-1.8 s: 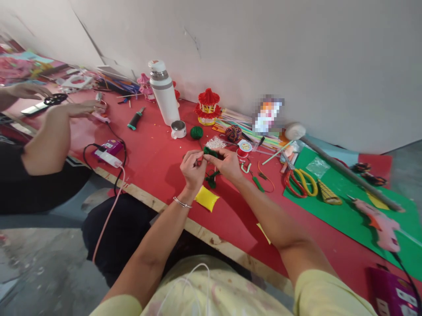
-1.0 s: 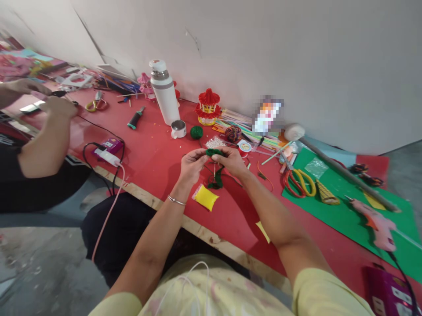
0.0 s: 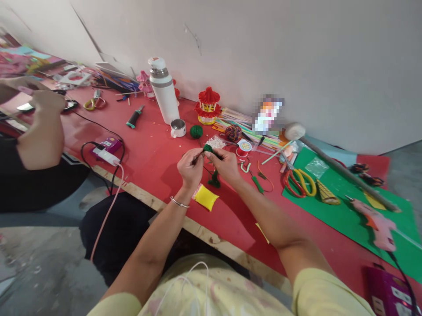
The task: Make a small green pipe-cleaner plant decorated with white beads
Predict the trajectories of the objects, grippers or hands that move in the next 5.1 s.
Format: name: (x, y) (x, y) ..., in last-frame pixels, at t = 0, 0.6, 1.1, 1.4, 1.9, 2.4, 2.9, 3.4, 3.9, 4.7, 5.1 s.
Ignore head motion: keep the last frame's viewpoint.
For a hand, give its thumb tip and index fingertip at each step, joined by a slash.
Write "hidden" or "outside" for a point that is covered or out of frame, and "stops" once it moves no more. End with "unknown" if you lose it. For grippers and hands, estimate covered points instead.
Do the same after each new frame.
left hand: (202, 154)/(203, 150) (207, 152)/(205, 149) (209, 154)/(206, 149) (203, 152)/(200, 149) (209, 156)/(208, 153) (209, 155)/(206, 149) (204, 154)/(201, 150) (203, 152)/(200, 149) (206, 153)/(204, 150) (206, 154)/(206, 160) (206, 155)/(204, 156)
right hand: (206, 153)/(206, 157) (211, 154)/(212, 160) (210, 151)/(211, 154) (206, 154)/(205, 152) (209, 152)/(206, 149) (210, 154)/(206, 150) (209, 153)/(204, 150) (205, 153)/(205, 152) (208, 152)/(205, 149) (210, 162)/(204, 158) (211, 157)/(205, 152)

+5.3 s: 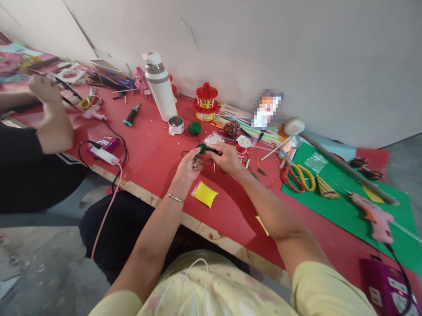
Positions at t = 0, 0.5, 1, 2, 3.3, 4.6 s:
left hand: (201, 148)/(197, 152) (203, 149)/(202, 154) (206, 153)/(207, 148) (197, 147)/(195, 144) (197, 146)/(195, 142) (202, 151)/(201, 146)
right hand: (206, 152)/(203, 149) (206, 155)/(204, 148) (208, 156)/(206, 153) (205, 160)/(207, 159) (203, 152)/(202, 147) (216, 155)/(211, 150)

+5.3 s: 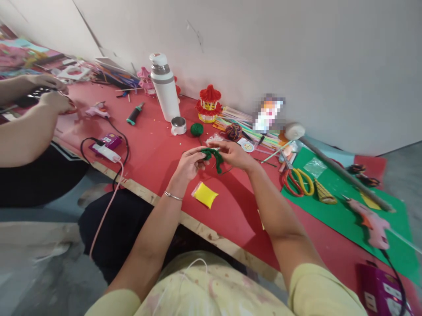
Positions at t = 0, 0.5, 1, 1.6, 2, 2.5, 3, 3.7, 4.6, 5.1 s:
right hand: (214, 154)/(207, 148) (230, 139)/(228, 131) unknown

